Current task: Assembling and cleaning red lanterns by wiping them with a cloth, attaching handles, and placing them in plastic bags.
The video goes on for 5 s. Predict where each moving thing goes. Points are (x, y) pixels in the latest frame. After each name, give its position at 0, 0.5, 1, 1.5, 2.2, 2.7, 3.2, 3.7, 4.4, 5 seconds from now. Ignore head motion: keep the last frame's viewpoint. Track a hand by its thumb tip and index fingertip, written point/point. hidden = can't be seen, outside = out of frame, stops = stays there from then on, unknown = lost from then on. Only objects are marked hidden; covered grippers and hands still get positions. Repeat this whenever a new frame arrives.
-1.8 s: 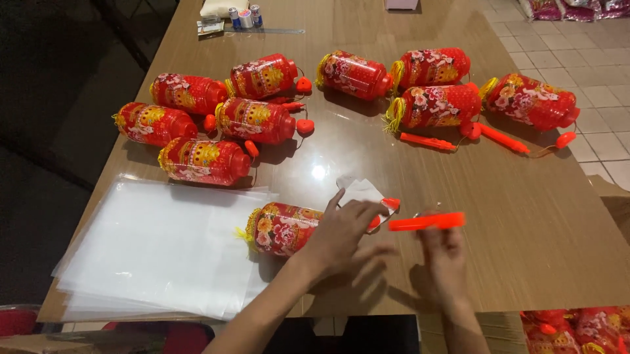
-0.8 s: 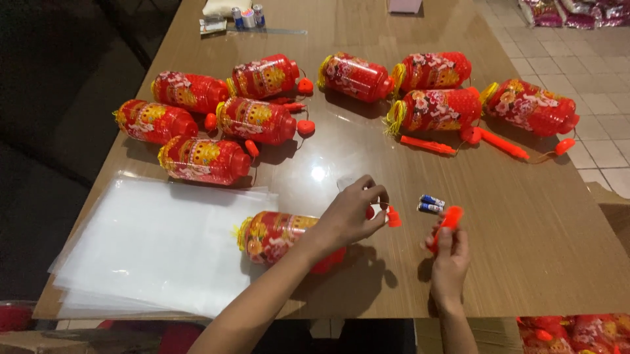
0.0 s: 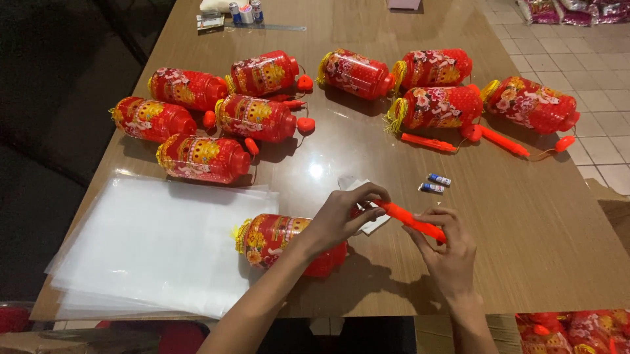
red lantern with yellow tassel: (287, 244) (287, 244) (287, 244) (287, 244) (287, 244) (287, 244) (287, 244) (287, 244) (326, 240) (306, 248)
orange-red lantern handle stick: (413, 222) (406, 222) (404, 221) (406, 220) (407, 219) (407, 222) (408, 225) (414, 217) (371, 230) (359, 235)
clear plastic bag: (162, 243) (162, 243) (162, 243) (162, 243) (162, 243) (162, 243) (162, 243) (162, 243) (162, 243) (161, 258)
left hand: (385, 216)/(390, 201) (385, 224)/(391, 209) (385, 216)/(387, 209) (385, 215)/(387, 201) (382, 213)/(384, 204) (383, 218)/(386, 207) (384, 220)/(388, 209) (348, 271)/(364, 188) (338, 233)/(308, 222) (194, 254)/(192, 230)
right hand: (407, 230)/(417, 219) (403, 233)/(410, 219) (404, 227)/(413, 223) (400, 226)/(415, 208) (406, 238)/(418, 216) (409, 233)/(417, 227) (412, 228)/(415, 231) (434, 225)/(423, 220) (375, 245)/(373, 235) (242, 303)/(241, 295)

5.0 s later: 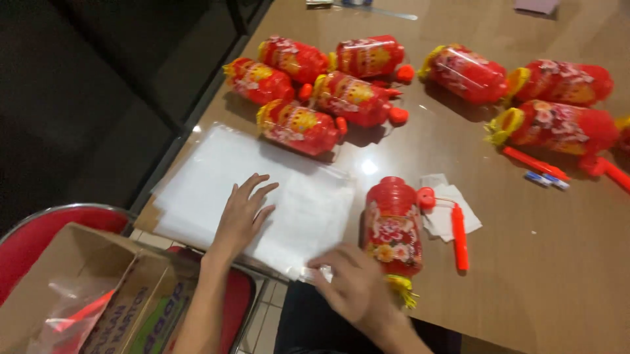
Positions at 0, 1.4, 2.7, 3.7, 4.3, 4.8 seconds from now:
red lantern with yellow tassel: (393, 231) (439, 215) (385, 198) (391, 196) (396, 177) (393, 211)
orange-red lantern handle stick: (460, 238) (460, 238) (460, 238) (437, 216) (428, 239) (448, 236)
clear plastic bag: (258, 202) (270, 206) (321, 243) (381, 238) (405, 237) (433, 204)
left hand: (274, 208)/(277, 186) (293, 193)/(289, 171) (364, 247)/(370, 164) (380, 252)/(364, 147) (390, 239)/(329, 129) (414, 265)/(324, 116)
right hand: (321, 263)/(320, 256) (469, 236)/(450, 222) (379, 240)/(416, 187) (443, 212)/(466, 193) (461, 207)/(458, 194) (506, 195)/(488, 178)

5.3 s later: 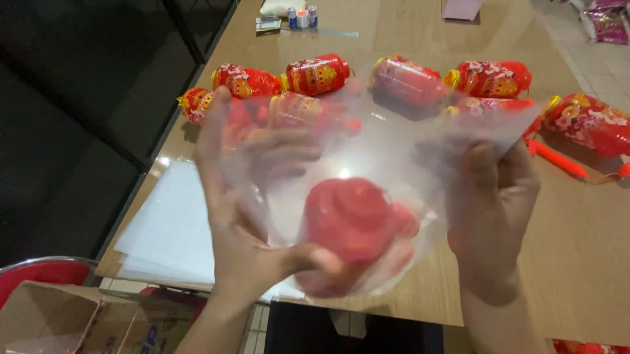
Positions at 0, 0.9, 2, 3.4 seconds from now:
red lantern with yellow tassel: (345, 231) (364, 202) (375, 220) (380, 247)
orange-red lantern handle stick: (391, 267) (420, 216) (430, 249) (420, 269)
clear plastic bag: (359, 187) (392, 158) (386, 184) (391, 242)
left hand: (334, 268)/(214, 104) (371, 192)/(347, 143) (363, 180)/(354, 144) (331, 196)/(340, 216)
right hand: (480, 150)/(459, 143) (410, 173)/(416, 173) (413, 177)/(420, 170) (467, 218)/(475, 235)

